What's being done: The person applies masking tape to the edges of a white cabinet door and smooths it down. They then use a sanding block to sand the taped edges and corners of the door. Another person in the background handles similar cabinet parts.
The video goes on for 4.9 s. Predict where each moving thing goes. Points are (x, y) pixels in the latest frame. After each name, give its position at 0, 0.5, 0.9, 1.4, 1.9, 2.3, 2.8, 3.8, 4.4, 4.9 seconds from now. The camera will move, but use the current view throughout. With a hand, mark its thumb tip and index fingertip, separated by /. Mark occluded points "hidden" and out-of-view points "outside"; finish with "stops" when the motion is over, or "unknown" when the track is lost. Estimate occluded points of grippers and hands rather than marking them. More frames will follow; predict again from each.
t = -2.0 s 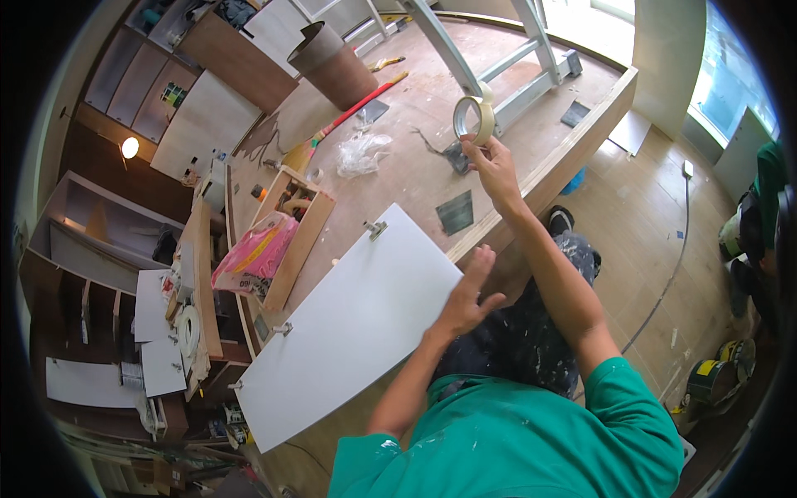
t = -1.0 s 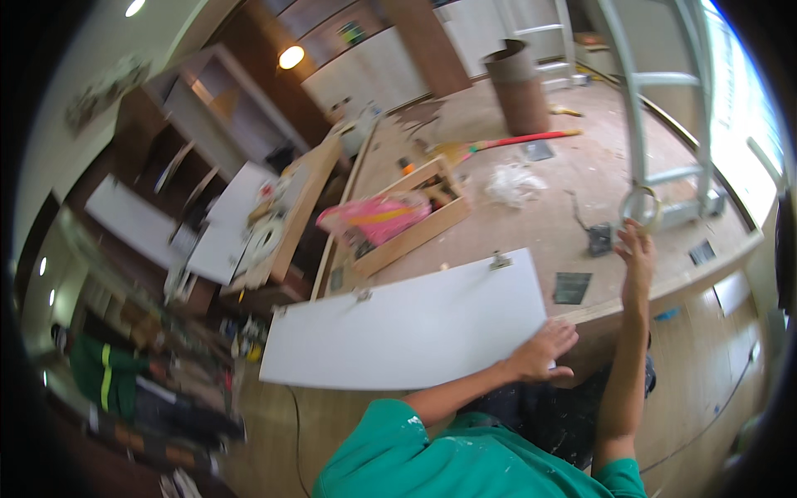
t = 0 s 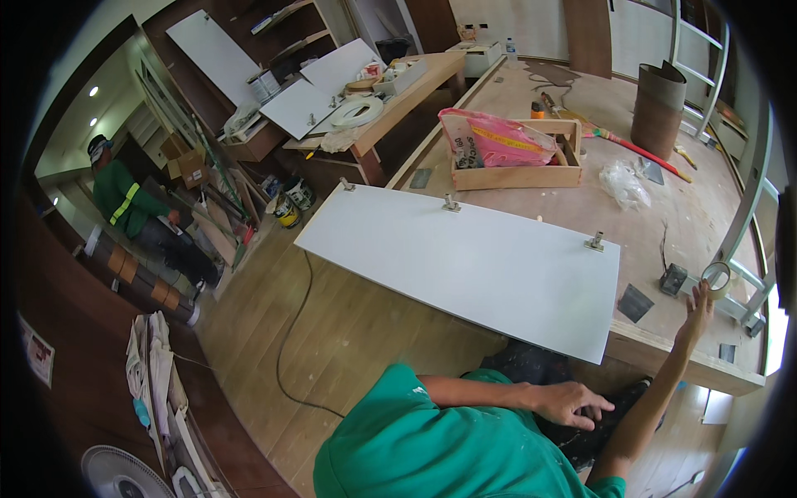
roll of cream masking tape: (715, 278) (715, 278) (713, 280) (709, 278) (655, 290) (624, 315) (603, 351) (611, 332) (615, 308) hidden
left hand: (589, 427)/(611, 404) (578, 374)/(593, 335) (593, 375)/(611, 340) (601, 359)/(613, 348) (623, 262)/(630, 247) (618, 281)/(646, 264) (621, 318)/(624, 315) (624, 300)/(626, 300) (620, 229)/(615, 232) (610, 244)/(607, 248)
right hand: (706, 288)/(705, 281) (705, 290)/(702, 281) (701, 288)/(698, 282) (693, 284)/(694, 279) (642, 304)/(650, 295) (624, 330)/(617, 324) (630, 354)/(607, 341) (589, 352)/(602, 347) (604, 314)/(619, 292) (601, 303)/(610, 285)

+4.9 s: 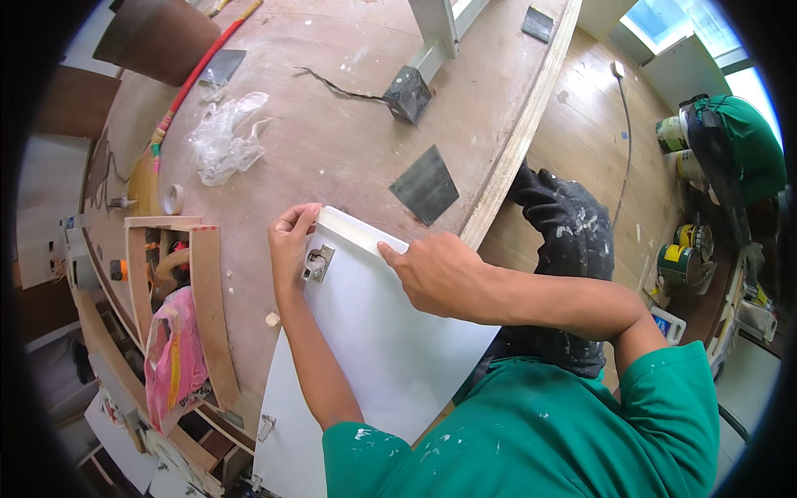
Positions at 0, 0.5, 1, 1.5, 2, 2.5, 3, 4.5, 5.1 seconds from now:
left hand: (314, 206)/(319, 208) (318, 208)/(320, 210) (323, 209)/(322, 212) (323, 210)/(322, 213) (323, 209)/(322, 212) (323, 210)/(322, 211) (323, 211)/(321, 212) (291, 210)/(285, 196) (369, 247)/(365, 212)
right hand: (420, 276)/(388, 240) (427, 276)/(398, 238) (428, 272)/(404, 239) (428, 271)/(405, 240) (426, 274)/(403, 238) (425, 269)/(410, 242) (425, 275)/(406, 242) (419, 274)/(400, 243) (393, 256)/(395, 242)

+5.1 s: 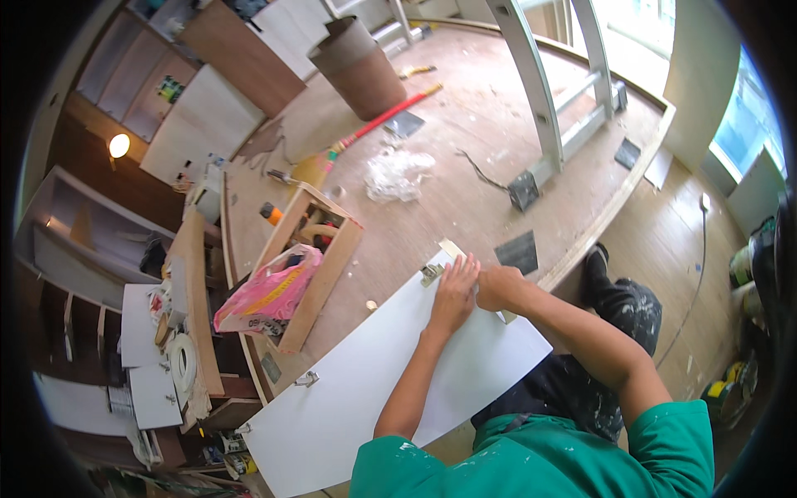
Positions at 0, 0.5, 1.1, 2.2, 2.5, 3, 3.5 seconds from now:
left hand: (467, 285)/(474, 259) (469, 295)/(471, 265) (470, 301)/(474, 267) unknown
right hand: (481, 294)/(486, 289) (501, 317)/(500, 270) (517, 335)/(509, 303) (514, 338)/(516, 308) (513, 338)/(516, 308) (518, 341)/(518, 309) (550, 371)/(539, 329)

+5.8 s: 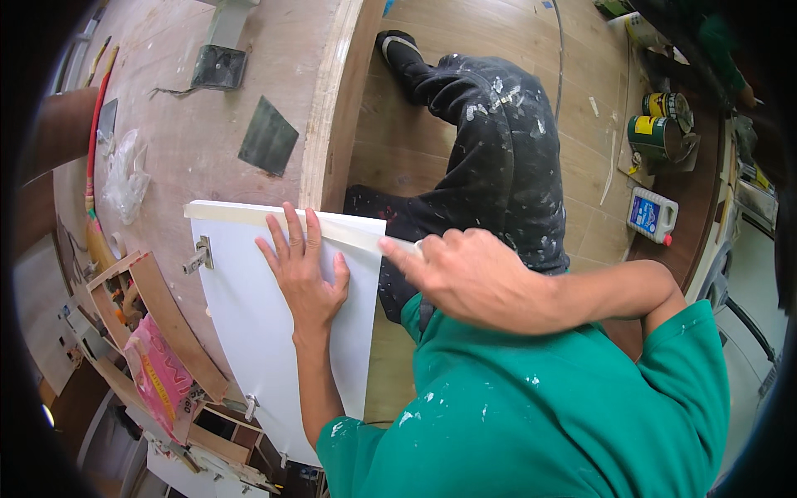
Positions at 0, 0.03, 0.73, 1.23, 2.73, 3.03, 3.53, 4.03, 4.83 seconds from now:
roll of cream masking tape: hidden hidden hidden hidden (435, 235) (425, 232) (387, 218) (390, 222) hidden
dark rectangular scraper plate: (268, 137) (268, 137) (268, 137) (268, 137) (268, 137) (268, 137) (268, 141) (262, 140) (421, 91)
right hand: (435, 279)/(398, 237) (438, 277)/(401, 235) (447, 263)/(407, 227) (444, 263)/(407, 230) (441, 253)/(413, 198) (437, 250)/(413, 194) (425, 244)/(404, 199) (413, 242)/(389, 205) (439, 126)/(427, 82)

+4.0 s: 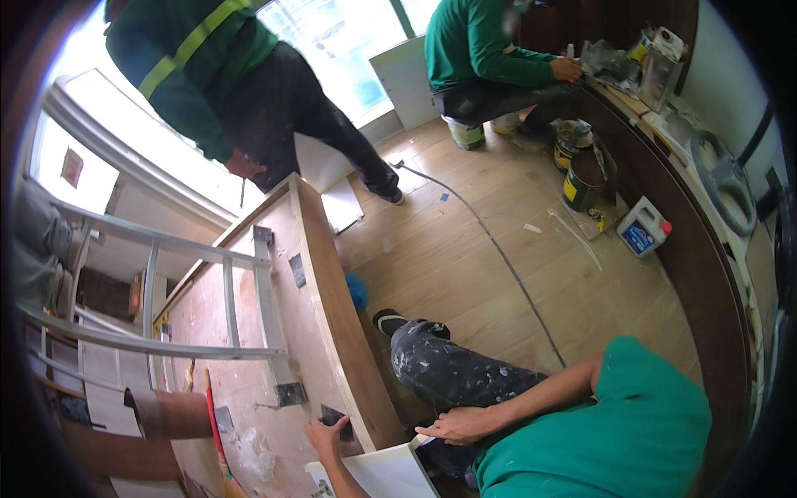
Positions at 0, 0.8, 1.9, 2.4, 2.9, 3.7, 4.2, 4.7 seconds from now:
dark rectangular scraper plate: (336, 422) (357, 391) (352, 85) (356, 89) (349, 93) (341, 352) stops
left hand: (346, 420)/(321, 422) (343, 401)/(334, 406) (477, 381)/(424, 373) (509, 398)/(465, 385) (509, 401)/(467, 386) (354, 452)/(342, 442) (334, 451)/(322, 445) (315, 448)/(305, 445)
right hand: (448, 441)/(418, 429) (378, 398)/(369, 378) (344, 87)/(352, 90) (347, 90)/(353, 95) (335, 94)/(342, 101) (353, 359)/(351, 351) stops

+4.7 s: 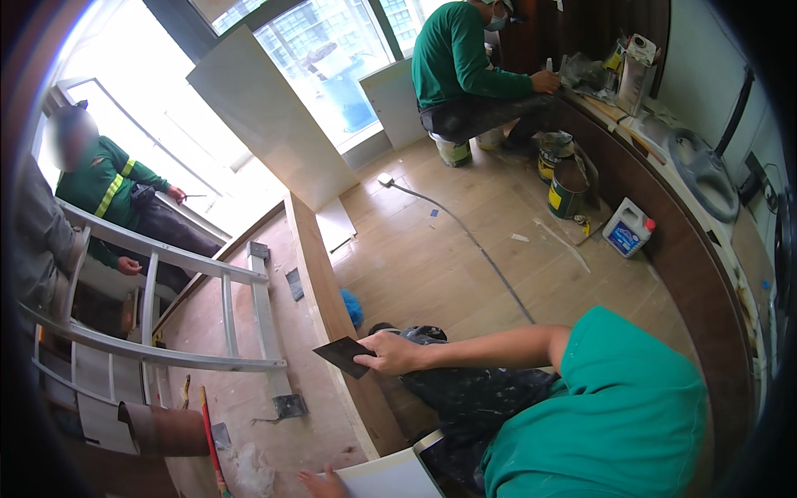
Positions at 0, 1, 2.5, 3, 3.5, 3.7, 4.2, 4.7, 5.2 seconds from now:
dark rectangular scraper plate: (345, 356) (350, 337) (327, 468) (321, 467) stops
left hand: (316, 461)/(306, 458) (314, 466)/(314, 463) (312, 470)/(316, 470) stops
right hand: (357, 359)/(356, 355) (358, 344)/(355, 337) (340, 457)/(321, 471) (333, 457)/(314, 465) (340, 462)/(317, 471) (339, 466)/(316, 474) (339, 463)/(317, 476) (336, 463)/(317, 475) (333, 467)/(317, 474)

